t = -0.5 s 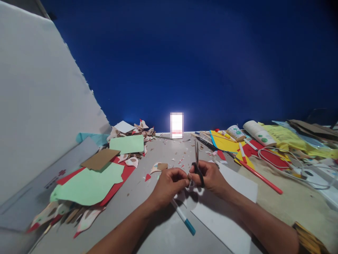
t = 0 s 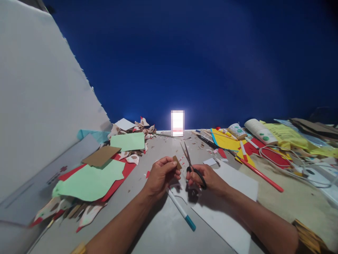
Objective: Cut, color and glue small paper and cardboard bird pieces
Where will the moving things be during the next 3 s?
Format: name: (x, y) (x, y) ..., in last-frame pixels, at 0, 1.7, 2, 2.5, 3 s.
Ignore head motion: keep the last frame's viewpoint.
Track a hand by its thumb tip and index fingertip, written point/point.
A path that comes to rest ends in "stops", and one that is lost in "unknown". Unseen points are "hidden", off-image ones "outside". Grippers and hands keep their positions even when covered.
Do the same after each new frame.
black-handled scissors: (191, 167) (186, 177) stops
left hand: (180, 164)/(175, 165) (179, 163)/(174, 167) (179, 164)/(174, 167) (177, 161)/(173, 167) (174, 159)/(175, 165)
right hand: (186, 176)/(189, 180) (182, 187)/(188, 196) (182, 188)/(189, 196) (182, 191)/(192, 199) (182, 186)/(193, 196)

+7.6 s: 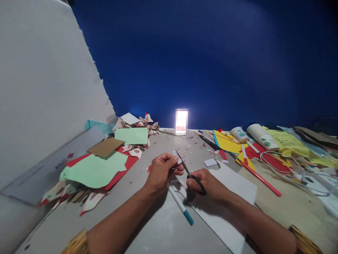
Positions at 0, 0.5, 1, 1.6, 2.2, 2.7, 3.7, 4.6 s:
black-handled scissors: (189, 174) (189, 172) (189, 173) (189, 173) (189, 172) (194, 167) (192, 175) (190, 175)
small brown and white cardboard piece: (177, 157) (180, 161) (182, 165) (183, 165) (184, 165) (182, 163) stops
right hand: (184, 195)/(195, 195) (182, 180)/(195, 192) (184, 188)/(195, 196) (183, 183)/(196, 194) (183, 181)/(200, 189) (190, 177)/(197, 188) (187, 187)/(203, 191) (186, 185)/(198, 193)

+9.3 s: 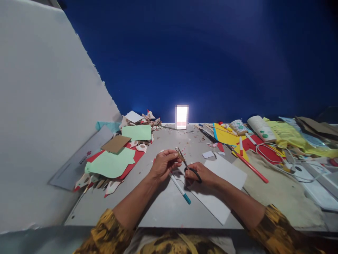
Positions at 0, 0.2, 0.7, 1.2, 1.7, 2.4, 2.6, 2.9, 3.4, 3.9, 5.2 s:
black-handled scissors: hidden (186, 165) (187, 166) (187, 167) (187, 167) (191, 158) (188, 165) (187, 167) (194, 156) (199, 153) (199, 153)
small brown and white cardboard piece: (180, 155) (179, 155) (179, 156) (179, 158) (179, 159) (183, 161) (182, 159) (181, 160) (183, 157) (187, 159) (183, 162)
left hand: (179, 155)/(177, 154) (180, 155)/(176, 155) (180, 155)/(175, 156) (179, 157)/(174, 158) (179, 155)/(174, 157) (182, 158)/(177, 158) (182, 158)/(177, 158) (181, 158)/(177, 159) (181, 158)/(177, 159) (185, 159)/(183, 160) (184, 160)/(180, 161)

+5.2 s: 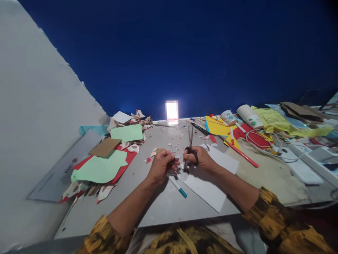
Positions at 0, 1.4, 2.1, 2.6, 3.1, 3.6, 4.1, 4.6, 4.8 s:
black-handled scissors: (191, 147) (179, 161) (181, 160) (181, 160) (179, 160) (178, 163) stops
small brown and white cardboard piece: (175, 158) (172, 154) (172, 157) (173, 158) (168, 150) stops
left hand: (177, 156)/(173, 157) (174, 158)/(171, 158) (173, 161)/(171, 159) (175, 161)/(171, 160) (171, 152)/(167, 154) (171, 152)/(168, 154) (170, 152)/(167, 154) stops
right hand: (185, 158)/(185, 157) (173, 169)/(186, 175) (178, 169)/(190, 176) (177, 169)/(189, 175) (175, 171)/(185, 177) (173, 172)/(185, 178) stops

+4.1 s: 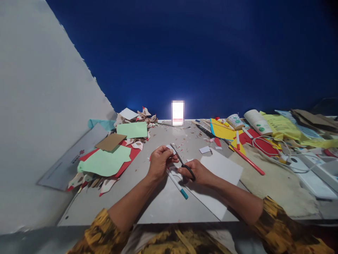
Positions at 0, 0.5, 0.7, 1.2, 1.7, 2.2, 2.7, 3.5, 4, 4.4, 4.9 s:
black-handled scissors: (182, 163) (181, 164) (182, 164) (181, 164) (184, 159) (186, 157) (192, 151) (180, 155) (189, 147) (184, 149) (187, 148)
small brown and white cardboard piece: (171, 149) (171, 150) (171, 151) (172, 151) (171, 150) (172, 150) (182, 162) (179, 158) (175, 152) stops
left hand: (174, 151)/(171, 153) (175, 154)/(172, 155) (175, 154)/(171, 154) (175, 154)/(171, 155) (175, 152)/(171, 153) (175, 153)/(170, 147) (183, 161)/(177, 161) (182, 158)/(180, 159) (178, 151)/(175, 153) stops
right hand: (178, 172)/(189, 179) (178, 173)/(188, 181) (177, 172)/(188, 181) (177, 172)/(187, 181) (176, 166)/(187, 175) (178, 165)/(185, 170) (185, 161)/(187, 163) (182, 168)/(181, 169) (186, 156)/(186, 154) (186, 158)/(188, 160) (189, 156)/(190, 155)

